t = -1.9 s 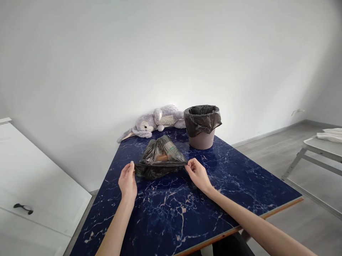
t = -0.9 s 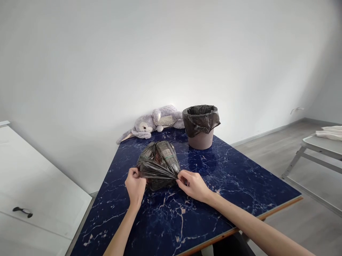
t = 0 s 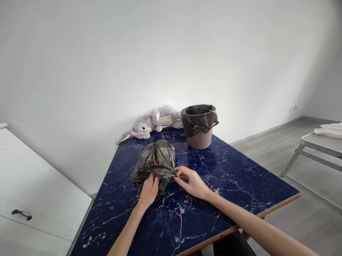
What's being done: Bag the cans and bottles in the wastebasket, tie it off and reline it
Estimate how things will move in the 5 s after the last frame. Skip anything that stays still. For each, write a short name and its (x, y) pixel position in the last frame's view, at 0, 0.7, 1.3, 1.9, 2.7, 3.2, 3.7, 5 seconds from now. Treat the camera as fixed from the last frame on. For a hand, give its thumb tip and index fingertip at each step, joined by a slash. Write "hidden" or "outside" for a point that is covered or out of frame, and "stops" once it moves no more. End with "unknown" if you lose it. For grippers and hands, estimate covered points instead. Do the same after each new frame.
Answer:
loose black plastic bag: (156, 163) (157, 167) (155, 168) (152, 166) (152, 174) (153, 177) stops
clear bottle with teal cap: hidden hidden hidden (126, 176) (81, 181) (98, 182) (94, 182) (94, 182)
clear bottle with teal cap: hidden hidden hidden (142, 185) (142, 185) (142, 185) (142, 185) (127, 202)
left hand: (159, 175)/(159, 175) (149, 169)/(145, 168) (137, 167)/(140, 168) (121, 167)/(117, 168) (68, 163)/(51, 166) (98, 163)/(87, 164) (121, 194)/(119, 199) (127, 210)/(120, 203)
right hand: (176, 178)/(179, 181) (174, 183)/(179, 184) (175, 177)/(181, 179) (182, 165)/(185, 171) (183, 164)/(186, 170) (183, 164)/(186, 171) stops

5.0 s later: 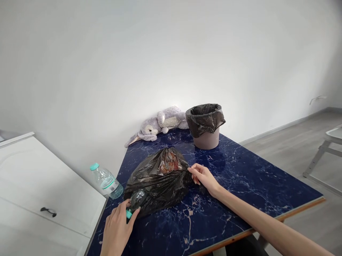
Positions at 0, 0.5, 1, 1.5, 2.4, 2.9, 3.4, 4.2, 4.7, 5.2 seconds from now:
loose black plastic bag: (160, 180) (160, 180) (159, 183) (160, 182) (160, 180) (165, 184) (175, 185) (188, 181) (192, 179) (190, 181)
clear bottle with teal cap: (137, 201) (114, 206) (85, 213) (97, 203) (103, 195) stops
orange soda can: hidden hidden hidden hidden hidden hidden hidden (186, 184) (176, 192) (162, 207)
right hand: (187, 167)/(192, 173) (187, 168)/(192, 173) (187, 169)/(192, 174) (187, 169)/(192, 174) (189, 170)/(193, 175) (194, 191)/(193, 195) (191, 159)/(191, 161) (203, 149)/(203, 152) (209, 144)/(209, 148) (208, 146)/(208, 149)

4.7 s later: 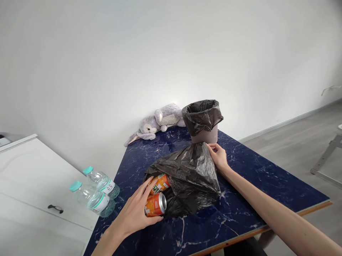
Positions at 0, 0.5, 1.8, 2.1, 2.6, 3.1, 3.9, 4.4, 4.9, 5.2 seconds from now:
loose black plastic bag: (188, 179) (186, 182) (185, 183) (186, 182) (184, 184) (184, 185) (184, 187) (181, 188) (190, 214) (191, 214)
orange soda can: (155, 205) (140, 220) (93, 227) stops
orange soda can: (160, 184) (160, 184) (160, 184) (160, 184) (136, 205) (116, 211) (113, 206) stops
left hand: (159, 216)/(157, 179) (138, 231)/(132, 211) unknown
right hand: (206, 144)/(206, 147) (205, 145)/(206, 148) (204, 146)/(205, 150) (204, 146)/(205, 150) (203, 146)/(204, 149) (203, 147)/(204, 150) (207, 149)/(209, 152) (208, 211)/(207, 212) (218, 220)/(214, 224) (212, 205)/(204, 184)

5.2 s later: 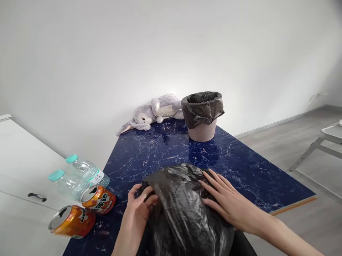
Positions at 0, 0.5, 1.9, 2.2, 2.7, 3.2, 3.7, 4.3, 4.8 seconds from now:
loose black plastic bag: (185, 208) (183, 204) (177, 193) (176, 195) (176, 194) (179, 198) (174, 177) (184, 176) (181, 175)
left hand: (145, 191)/(142, 185) (140, 193)/(135, 187) (184, 175)/(180, 160) (161, 175)/(160, 164) (174, 253)/(175, 209) (134, 229)/(151, 218) (193, 181)/(195, 161) (171, 174)/(171, 161) (161, 180)/(159, 166)
right hand: (206, 199)/(198, 178) (211, 187)/(208, 170) (190, 179)/(189, 164) (192, 180)/(190, 165) (193, 182)/(192, 166) (216, 232)/(199, 196) (210, 171)/(207, 164) (197, 177)/(192, 163) (197, 172)/(190, 161)

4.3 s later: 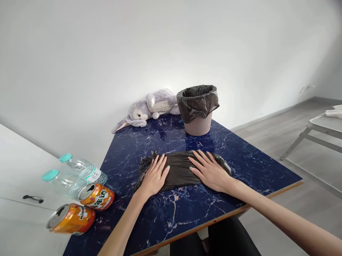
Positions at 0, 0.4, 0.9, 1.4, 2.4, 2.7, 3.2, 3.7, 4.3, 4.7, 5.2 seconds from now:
loose black plastic bag: (181, 170) (178, 170) (180, 169) (176, 176) (202, 167) (205, 168) (208, 170) (206, 168) (212, 173) (216, 175) (216, 171)
left hand: (168, 169)/(168, 157) (158, 176)/(156, 162) (136, 197)/(138, 181) unknown
right hand: (193, 170)/(189, 157) (193, 166)/(186, 155) (157, 202)/(157, 195) (176, 180)/(178, 192) (205, 163)/(207, 145) (190, 167)/(195, 151) (203, 170)/(202, 155) (207, 189)/(200, 168) (230, 197)/(216, 176) (228, 173)/(226, 175) (195, 187)/(192, 164)

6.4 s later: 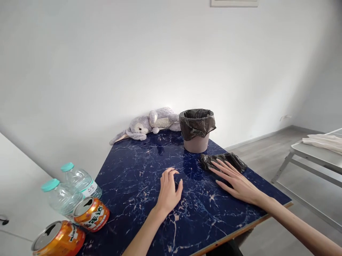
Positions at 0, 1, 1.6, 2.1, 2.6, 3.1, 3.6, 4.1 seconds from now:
loose black plastic bag: (223, 163) (202, 168) stops
small wastebasket with black liner: (197, 131) (197, 131) (197, 131) (197, 131) (197, 131) (194, 132) (172, 151) (163, 166)
left hand: (179, 180)/(178, 174) (163, 180)/(162, 173) (162, 180)/(162, 173) (162, 180)/(161, 171) (160, 181)/(158, 171) (160, 182)/(158, 171) (151, 173)/(151, 170) (137, 170)/(142, 165)
right hand: (217, 183)/(209, 168) (205, 207)/(199, 187) (204, 206)/(197, 186) (204, 205)/(196, 187) (203, 158)/(197, 142) (194, 125)/(197, 122) (179, 144)/(182, 142) (184, 157)/(176, 132)

